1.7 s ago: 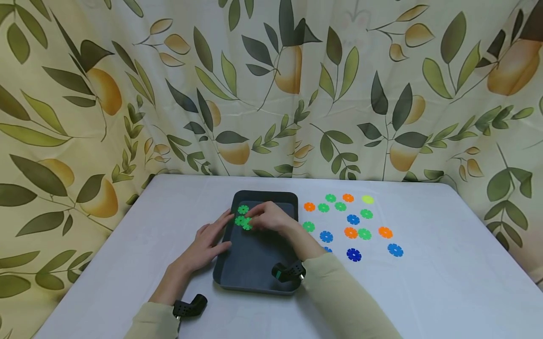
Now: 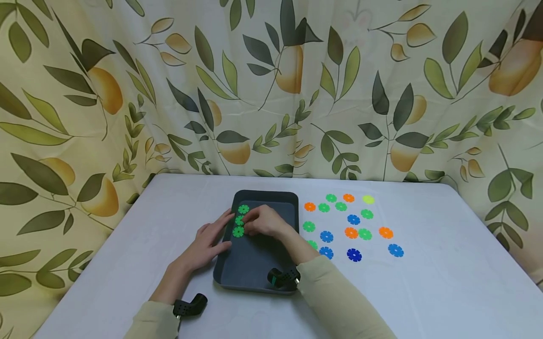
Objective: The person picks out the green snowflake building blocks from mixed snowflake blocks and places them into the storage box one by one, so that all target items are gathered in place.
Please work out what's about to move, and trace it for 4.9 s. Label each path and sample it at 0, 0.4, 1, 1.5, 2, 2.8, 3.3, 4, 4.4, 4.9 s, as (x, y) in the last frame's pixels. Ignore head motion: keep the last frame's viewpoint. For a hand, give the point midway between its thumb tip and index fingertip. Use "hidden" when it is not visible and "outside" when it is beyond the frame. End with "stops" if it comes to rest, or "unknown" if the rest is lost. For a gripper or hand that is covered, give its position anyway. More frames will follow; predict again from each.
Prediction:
right hand: (253, 225) (256, 220) (274, 210) (291, 206) (308, 205) (316, 214) (315, 219) (315, 223) stops

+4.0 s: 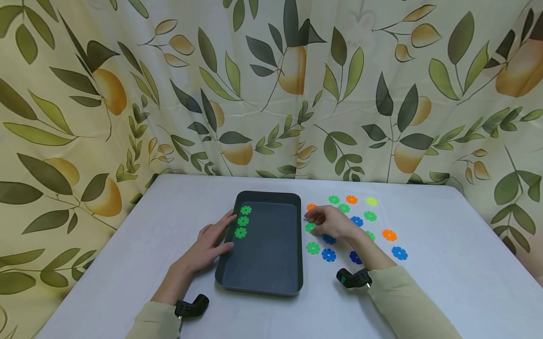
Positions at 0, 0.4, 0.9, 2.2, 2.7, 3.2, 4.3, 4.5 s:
green snowflake block: (311, 228) (311, 227) (312, 227) (309, 218) (296, 211) (281, 207) (263, 210) (262, 209)
right hand: (318, 224) (318, 225) (319, 228) (317, 215) (305, 207) (290, 203) (274, 209) (272, 208)

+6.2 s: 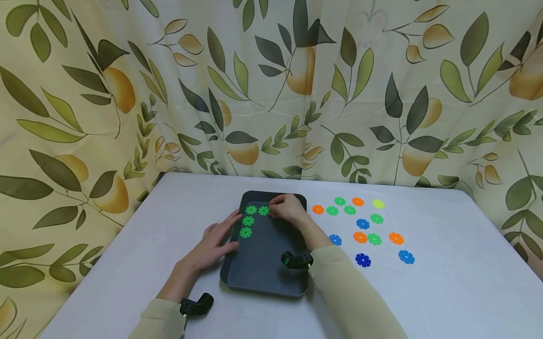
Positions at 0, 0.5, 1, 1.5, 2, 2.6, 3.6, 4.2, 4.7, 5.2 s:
right hand: (279, 205) (281, 200) (290, 197) (304, 202) (323, 210) (330, 226) (327, 239) (326, 245) stops

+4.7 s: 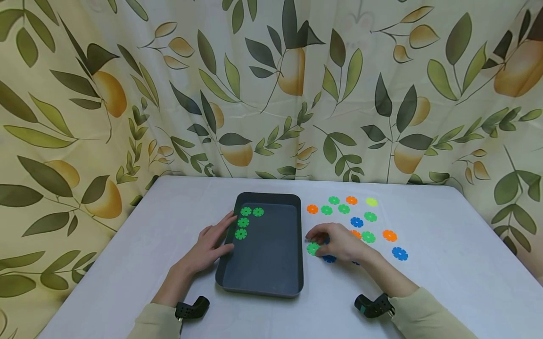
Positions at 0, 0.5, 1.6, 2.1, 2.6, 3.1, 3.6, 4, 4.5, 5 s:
green snowflake block: (314, 249) (315, 248) (315, 235) (307, 223) (295, 217) (279, 213) (265, 214) (259, 217) (256, 220) (255, 221)
right hand: (320, 246) (320, 248) (322, 231) (314, 219) (303, 213) (288, 209) (275, 211) (269, 215) stops

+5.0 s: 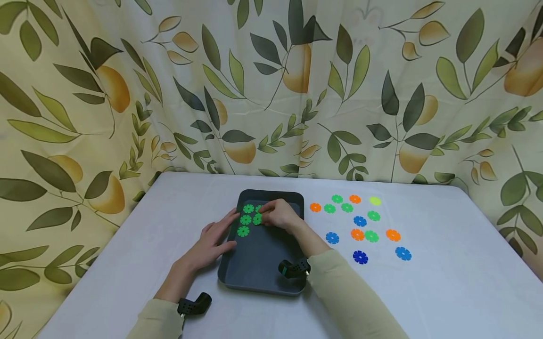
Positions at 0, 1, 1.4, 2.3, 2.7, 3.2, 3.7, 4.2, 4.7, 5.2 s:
right hand: (270, 215) (275, 213) (277, 207) (304, 203) (327, 207) (353, 213) (375, 221) (380, 226) (379, 231) (379, 233)

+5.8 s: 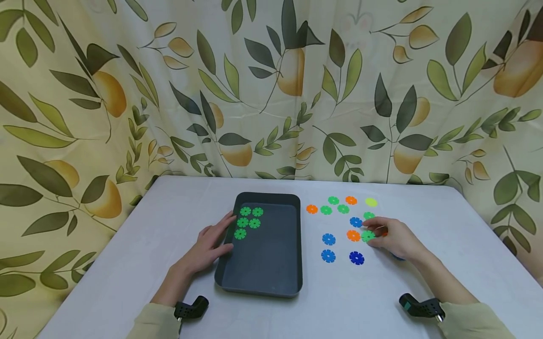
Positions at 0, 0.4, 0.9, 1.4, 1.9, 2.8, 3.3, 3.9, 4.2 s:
green snowflake block: (368, 236) (368, 236) (368, 237) (367, 234) (357, 227) (319, 216) (292, 215) (268, 216) (259, 220)
right hand: (374, 234) (374, 237) (375, 237) (374, 232) (363, 225) (327, 213) (301, 210) (278, 214) (270, 217)

